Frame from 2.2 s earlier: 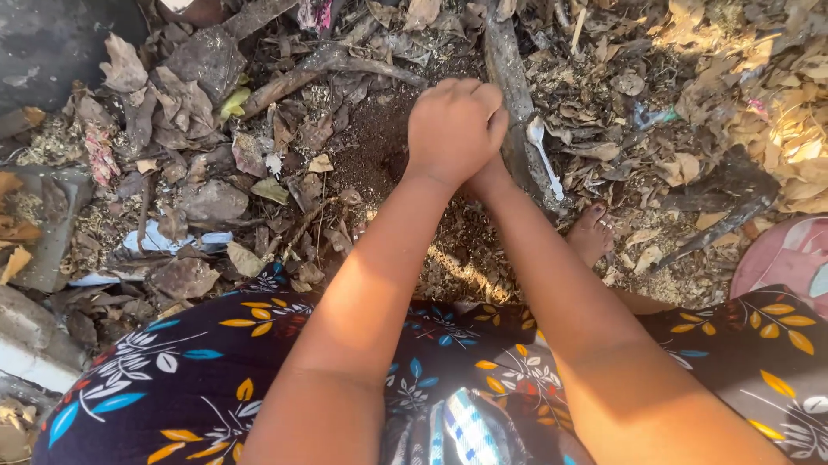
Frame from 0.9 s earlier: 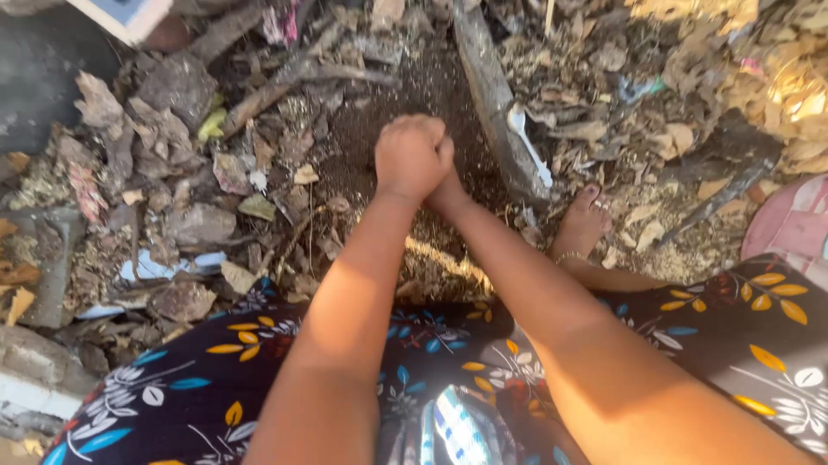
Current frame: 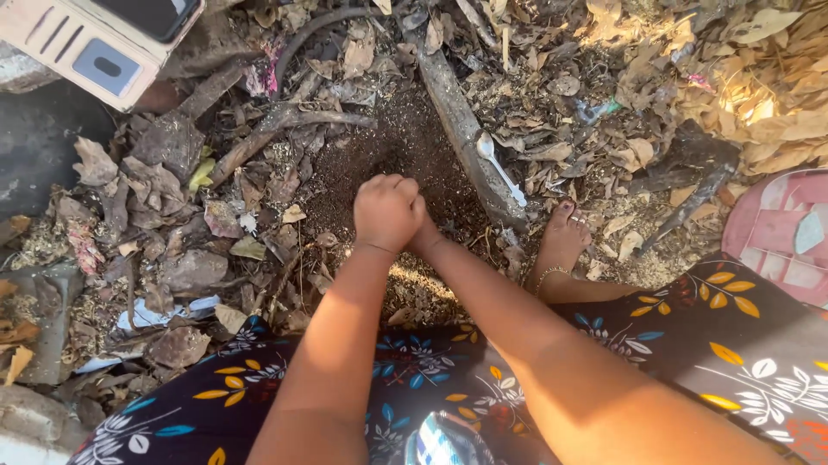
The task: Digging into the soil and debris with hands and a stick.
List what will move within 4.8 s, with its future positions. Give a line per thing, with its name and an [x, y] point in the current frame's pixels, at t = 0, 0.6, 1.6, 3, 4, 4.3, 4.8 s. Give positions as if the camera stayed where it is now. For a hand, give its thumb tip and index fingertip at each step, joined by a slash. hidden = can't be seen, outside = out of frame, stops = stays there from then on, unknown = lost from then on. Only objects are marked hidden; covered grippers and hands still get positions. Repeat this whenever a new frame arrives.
left hand: [413, 186]/[406, 190] [401, 173]/[392, 181] [404, 188]/[397, 191] [405, 173]/[400, 177] [399, 170]/[394, 174] [398, 150]/[390, 152] [386, 148]/[378, 150]
right hand: [371, 206]/[368, 193] [361, 201]/[360, 194] [367, 213]/[365, 204] [371, 208]/[366, 189] [366, 201]/[363, 189] [358, 192]/[356, 174] [353, 200]/[351, 184]

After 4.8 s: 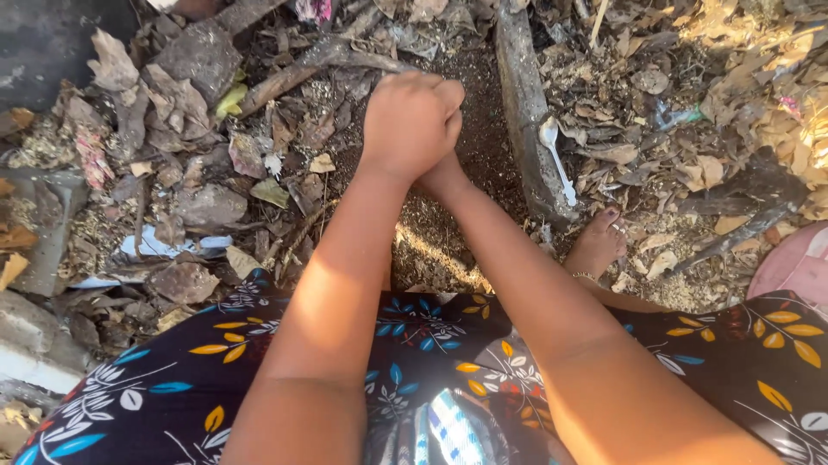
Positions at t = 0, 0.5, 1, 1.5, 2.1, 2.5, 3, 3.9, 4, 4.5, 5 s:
left hand: [448, 117]/[439, 118] [433, 114]/[426, 115] [419, 112]/[409, 114] [411, 89]/[401, 94] [413, 114]/[406, 116] [419, 102]/[410, 107] [432, 111]/[424, 113] [428, 131]/[421, 136] [435, 142]/[425, 146] [454, 109]/[444, 111] [449, 94]/[440, 99]
right hand: [393, 164]/[394, 146] [384, 153]/[386, 131] [370, 154]/[371, 130] [367, 136]/[368, 117] [375, 153]/[378, 135] [380, 147]/[381, 132] [387, 145]/[389, 125] [398, 159]/[396, 151] [396, 178]/[398, 158] [409, 157]/[413, 141] [410, 156]/[414, 144]

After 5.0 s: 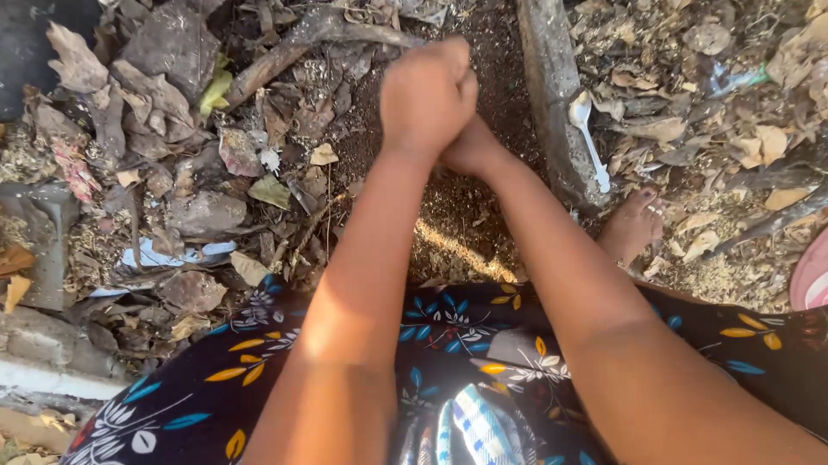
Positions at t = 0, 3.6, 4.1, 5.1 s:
small shiny spoon: [590, 139] [441, 138] [447, 153] hidden
left hand: [461, 78]/[450, 85] outside/[450, 12] outside [456, 66]/[447, 63]
right hand: [418, 145]/[421, 130] [472, 154]/[447, 145] [485, 147]/[464, 152] [530, 132]/[531, 128]

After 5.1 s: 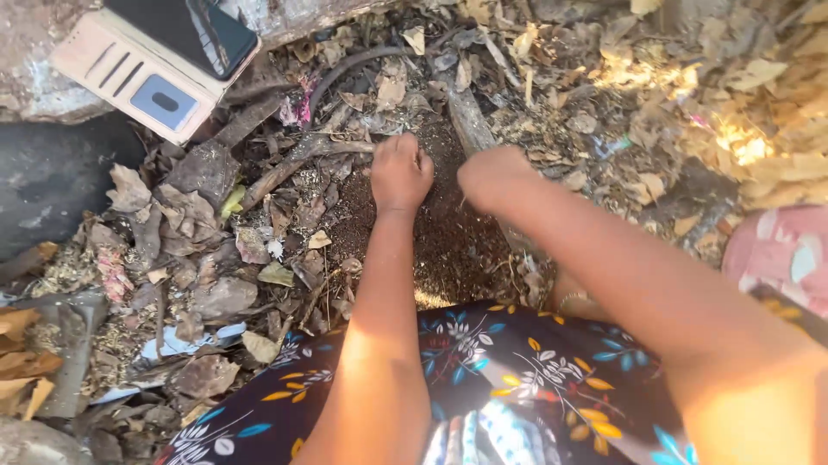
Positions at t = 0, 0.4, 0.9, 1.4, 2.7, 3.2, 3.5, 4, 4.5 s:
left hand: [420, 154]/[412, 153] [412, 176]/[419, 163] [405, 203]/[404, 181] [395, 200]/[401, 183] [414, 198]/[419, 188] [412, 193]/[418, 187] stops
right hand: [485, 190]/[486, 189] [488, 241]/[488, 236] [460, 240]/[436, 223] [451, 239]/[430, 226] [421, 226]/[424, 220] [440, 224]/[439, 226] [444, 230]/[444, 231] [445, 231]/[443, 226] [448, 234]/[436, 232]

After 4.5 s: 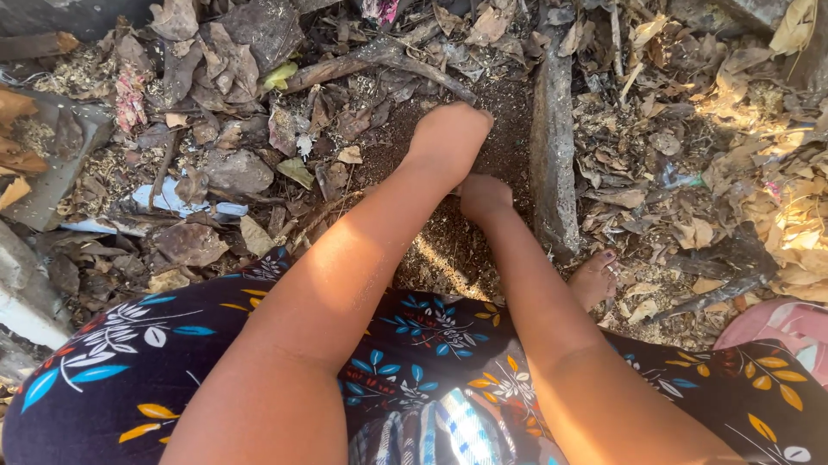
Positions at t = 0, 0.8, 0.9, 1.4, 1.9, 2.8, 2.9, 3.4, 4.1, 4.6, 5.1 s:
right hand: [467, 201]/[457, 194] [476, 181]/[476, 177] [467, 184]/[469, 170] [477, 176]/[476, 173] [487, 182]/[489, 181] [461, 193]/[458, 192] [471, 197]/[467, 195] [489, 201]/[478, 204] [480, 196]/[476, 186] [489, 193]/[475, 183] [490, 197]/[489, 197]

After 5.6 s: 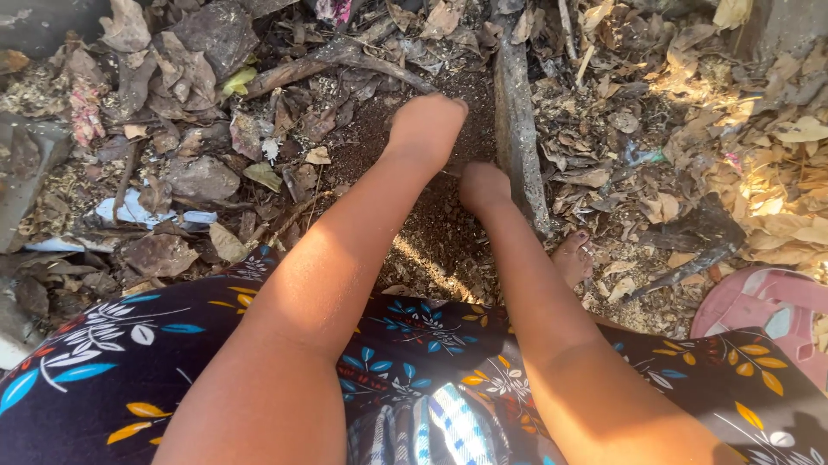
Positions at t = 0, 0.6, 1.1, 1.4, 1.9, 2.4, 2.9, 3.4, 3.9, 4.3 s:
small shiny spoon: [450, 174] [452, 173] [445, 180] [450, 173] [448, 183] [454, 194] [460, 205] [449, 169] hidden hidden
right hand: [474, 188]/[465, 185] [472, 186]/[466, 179] [470, 194]/[441, 195] [464, 190]/[453, 171] [481, 187]/[456, 187] [463, 182]/[449, 162] [489, 198]/[473, 204] [470, 180]/[455, 162] [471, 173]/[454, 162] [471, 168]/[452, 155]

